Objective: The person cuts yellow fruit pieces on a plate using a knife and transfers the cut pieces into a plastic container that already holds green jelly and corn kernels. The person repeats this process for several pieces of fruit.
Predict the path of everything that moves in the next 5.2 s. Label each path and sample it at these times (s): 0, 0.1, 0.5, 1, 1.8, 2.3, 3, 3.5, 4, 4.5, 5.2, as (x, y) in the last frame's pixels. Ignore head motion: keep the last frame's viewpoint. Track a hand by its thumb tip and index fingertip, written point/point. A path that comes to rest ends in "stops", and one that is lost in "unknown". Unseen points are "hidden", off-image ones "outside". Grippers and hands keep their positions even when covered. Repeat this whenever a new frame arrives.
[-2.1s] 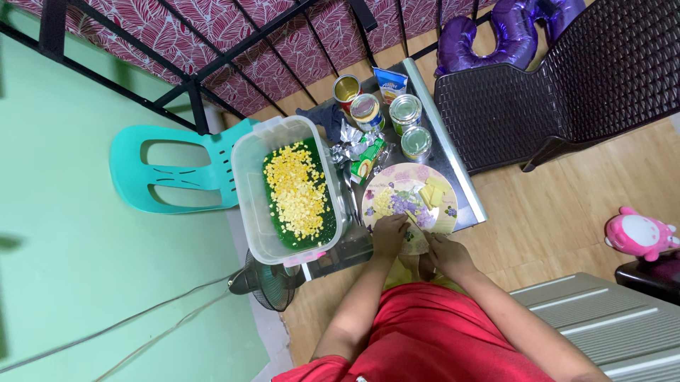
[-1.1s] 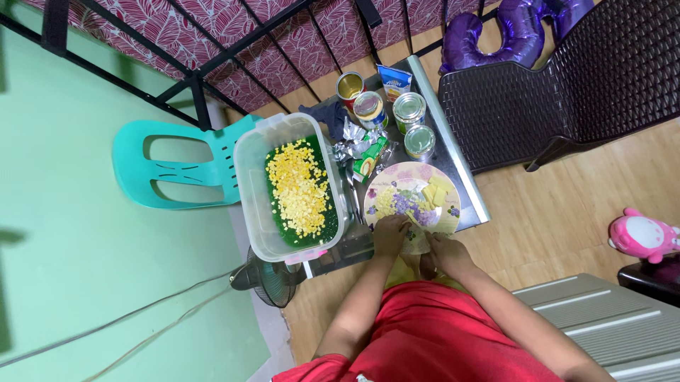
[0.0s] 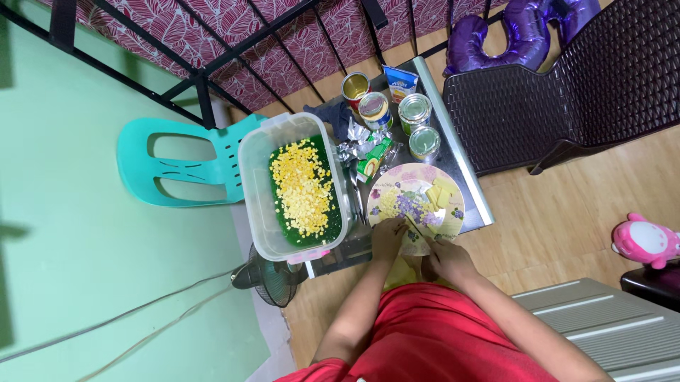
round floral plate: (415, 209) (415, 209) (415, 209) (415, 209) (415, 209) (415, 209) (415, 209) (415, 209) (428, 216) (372, 188) (312, 185)
small knife with pale green handle: (416, 228) (418, 226) (421, 227) (416, 233) (425, 229) (419, 228) (427, 225) (466, 226) (481, 229) (453, 196) (401, 190)
pile of diced pale yellow fruit: (389, 201) (389, 201) (389, 201) (389, 201) (389, 201) (389, 201) (389, 201) (389, 201) (398, 204) (339, 188) (291, 193)
pale yellow fruit block: (433, 194) (433, 194) (433, 194) (433, 194) (433, 194) (433, 194) (433, 194) (433, 194) (450, 203) (396, 169) (337, 166)
left hand: (407, 225)/(404, 220) (409, 224)/(406, 217) (407, 226)/(404, 222) (407, 227)/(405, 226) (411, 220)/(409, 213) (410, 219)/(408, 217) (419, 216)/(405, 205) (402, 216)/(401, 214) (418, 232)/(414, 220) (384, 213)/(354, 155) (322, 194)/(319, 180)
right hand: (432, 253)/(427, 236) (433, 250)/(429, 233) (434, 253)/(430, 235) (428, 253)/(423, 235) (434, 249)/(431, 233) (431, 251)/(428, 235) (440, 240)/(427, 225) (464, 239)/(473, 242) (468, 238)/(470, 236) (431, 214)/(433, 216) (378, 208)/(379, 206)

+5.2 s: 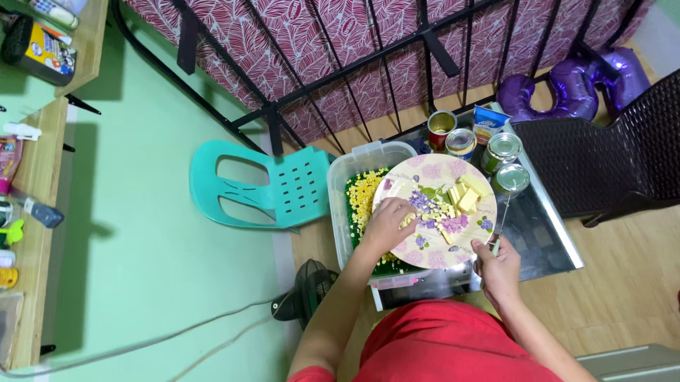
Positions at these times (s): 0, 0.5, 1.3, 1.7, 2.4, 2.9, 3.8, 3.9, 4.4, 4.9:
round floral plate: (435, 211) (442, 201) (430, 203) (431, 205) (439, 198) (449, 201) (449, 204) (451, 202) (447, 201) (444, 204)
small knife with pale green handle: (501, 225) (506, 226) (490, 228) (494, 227) (502, 225) (510, 229) (513, 229) (515, 228) (508, 225) (507, 229)
pile of diced pale yellow fruit: (409, 218) (396, 201) (387, 202) (383, 206) (388, 201) (400, 197) (386, 201) (384, 203) (374, 214) (362, 228)
pale yellow fruit block: (454, 196) (465, 191) (453, 190) (451, 193) (459, 189) (470, 191) (467, 194) (469, 193) (464, 192) (460, 194)
left hand: (416, 224)/(414, 210) (379, 207)/(382, 195) (450, 217)/(445, 200) (433, 224)/(434, 216) (454, 234)/(455, 228) (391, 204)/(391, 199) (420, 194)/(420, 192) (410, 197)/(409, 196) (414, 181)/(418, 176) (415, 196)/(416, 191)

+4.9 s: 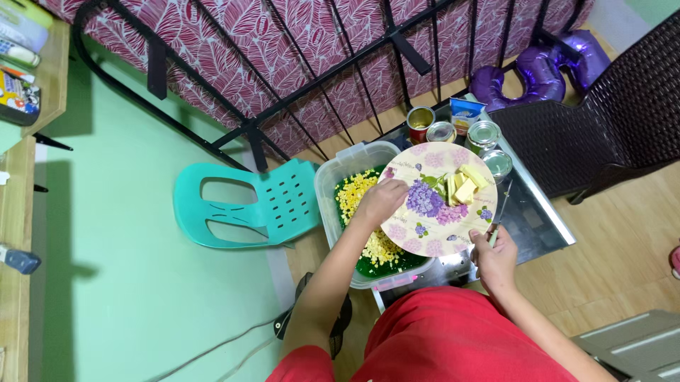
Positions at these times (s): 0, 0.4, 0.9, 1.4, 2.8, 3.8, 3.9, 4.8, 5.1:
round floral plate: (437, 199) (431, 202) (441, 195) (442, 196) (439, 204) (447, 198) (446, 200) (457, 200) (446, 206)
small knife with pale green handle: (500, 216) (498, 214) (506, 214) (508, 215) (505, 220) (511, 221) (511, 222) (519, 223) (510, 225)
left hand: (407, 195)/(407, 190) (396, 225)/(393, 223) (409, 216)/(408, 203) (396, 231)/(395, 226) (399, 218)/(394, 213) (429, 231)/(425, 228) (431, 238)/(429, 234) (406, 184)/(409, 180) (424, 178)/(422, 178)
right hand: (473, 231)/(477, 232) (471, 231)/(474, 232) (477, 230)/(481, 233) (479, 230)/(482, 233) (476, 234)/(480, 236) (481, 234)/(485, 236) (481, 235)/(485, 238) (489, 237)/(494, 242) (481, 240)/(483, 241)

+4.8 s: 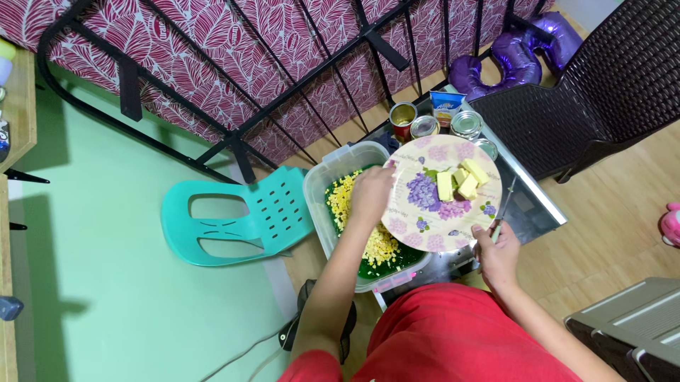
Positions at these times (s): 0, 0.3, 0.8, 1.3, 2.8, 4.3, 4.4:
round floral plate: (441, 193) (431, 200) (442, 191) (430, 199) (486, 230) (468, 223) (468, 223)
small knife with pale green handle: (504, 210) (495, 212) (507, 212) (495, 217) (541, 253) (480, 239) (483, 229)
pale yellow fruit block: (445, 186) (434, 192) (449, 184) hidden (496, 224) (468, 223) (471, 220)
left hand: (390, 183)/(392, 178) (407, 175)/(404, 175) (356, 215)/(349, 201) (457, 210)/(458, 178) (504, 237)/(496, 207) (473, 236)/(459, 209) (474, 234)/(461, 209)
right hand: (476, 226)/(482, 231) (468, 230)/(470, 231) (480, 225)/(483, 228) (470, 230)/(477, 237) (523, 259)/(525, 259) (488, 262)/(489, 243) (491, 260)/(493, 240)

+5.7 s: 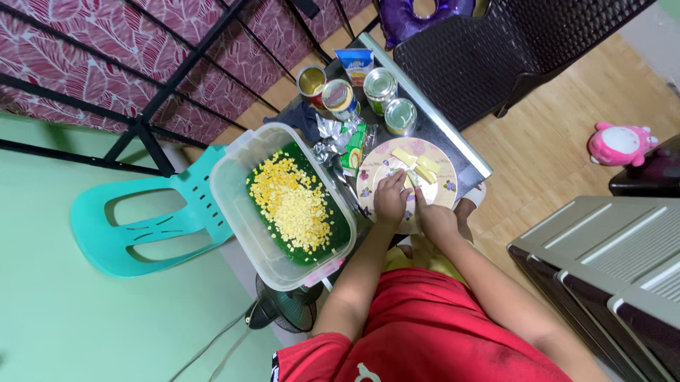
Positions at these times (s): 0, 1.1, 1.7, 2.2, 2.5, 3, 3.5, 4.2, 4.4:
left hand: (410, 190)/(404, 173) (407, 187)/(401, 173) (407, 192)/(399, 173) (405, 189)/(399, 174) (404, 190)/(398, 175) (410, 191)/(404, 176) (408, 188)/(402, 174) (395, 184)/(392, 175) (391, 184)/(393, 177)

